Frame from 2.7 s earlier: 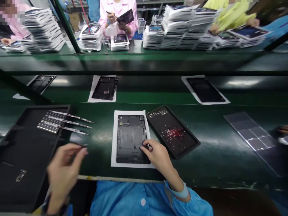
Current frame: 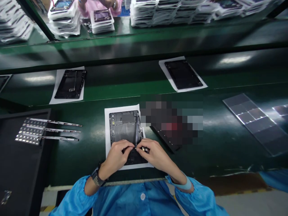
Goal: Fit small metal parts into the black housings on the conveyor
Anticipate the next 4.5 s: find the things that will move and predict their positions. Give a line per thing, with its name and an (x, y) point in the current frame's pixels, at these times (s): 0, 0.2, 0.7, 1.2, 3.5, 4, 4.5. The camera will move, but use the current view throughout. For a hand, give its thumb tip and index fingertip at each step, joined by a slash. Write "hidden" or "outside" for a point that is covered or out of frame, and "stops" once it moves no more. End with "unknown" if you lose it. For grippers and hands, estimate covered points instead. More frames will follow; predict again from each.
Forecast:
black tablet housing on white sheet: (126, 137) (126, 137) (126, 137) (126, 137) (119, 72) (114, 73) (114, 73)
black tablet housing on white sheet: (183, 74) (183, 74) (183, 74) (183, 74) (183, 74) (170, 65) hidden
small board with thin flex cable: (136, 136) (136, 136) (137, 137) (137, 138) hidden (108, 81) (108, 81)
left hand: (131, 146)/(136, 148) (131, 146)/(135, 148) (132, 146)/(135, 148) (132, 147)/(136, 149) (120, 58)/(117, 56) (148, 78)/(142, 78) unknown

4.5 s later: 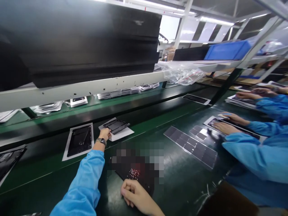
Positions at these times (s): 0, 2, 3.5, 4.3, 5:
small board with thin flex cable: hidden outside (106, 203) (108, 206) (106, 206)
right hand: (118, 189)/(122, 194) (104, 213)/outside outside outside outside

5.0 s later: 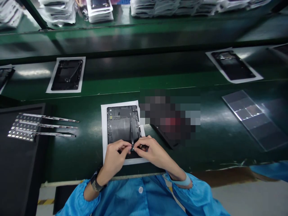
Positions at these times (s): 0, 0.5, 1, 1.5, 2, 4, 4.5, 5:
panel of small metal boards with flex cables: (25, 127) (25, 127) (25, 127) (25, 127) (25, 127) (31, 126) (33, 128) (1, 137)
small board with thin flex cable: (132, 137) (133, 137) (134, 138) (135, 139) (134, 139) (121, 76) stops
left hand: (130, 146)/(133, 148) (130, 146)/(132, 147) (131, 147)/(133, 148) (132, 147)/(134, 149) (131, 148)/(135, 150) (7, 131)/outside (10, 125)/(12, 130) outside
right hand: (135, 148)/(134, 151) (134, 152)/(138, 148) (137, 152)/(139, 151) (134, 150)/(137, 152) (135, 151)/(138, 152) (159, 133)/(157, 136) unknown

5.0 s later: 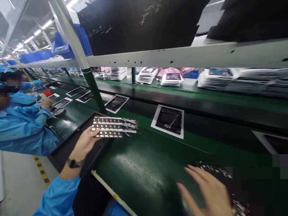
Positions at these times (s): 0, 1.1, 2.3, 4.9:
panel of small metal boards with flex cables: (107, 127) (140, 167) (140, 168) (143, 164)
strip of small metal boards with flex cables: hidden hidden (138, 143) (115, 147)
left hand: (101, 130)/(101, 127) (133, 154)/(134, 155) (131, 139)/(131, 144) (140, 171)/(141, 162)
right hand: (174, 184)/(174, 166) (145, 157)/(146, 158) (141, 139)/(142, 142) unknown

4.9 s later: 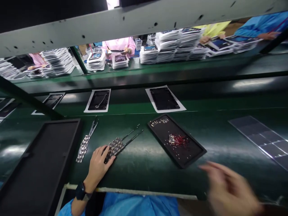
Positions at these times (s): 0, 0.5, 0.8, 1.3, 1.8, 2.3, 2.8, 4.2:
panel of small metal boards with flex cables: (114, 148) (108, 147) (105, 147) (109, 147) (119, 151) (134, 157) (119, 162) (116, 155)
strip of small metal boards with flex cables: hidden hidden hidden (109, 136) (109, 136) (94, 149) (88, 146) (88, 146)
left hand: (112, 155)/(111, 148) (108, 154)/(110, 147) (100, 155)/(102, 149) (103, 159)/(106, 153) (115, 164)/(115, 149) (113, 141)/(114, 132) (75, 155)/(80, 150) (109, 152)/(112, 156)

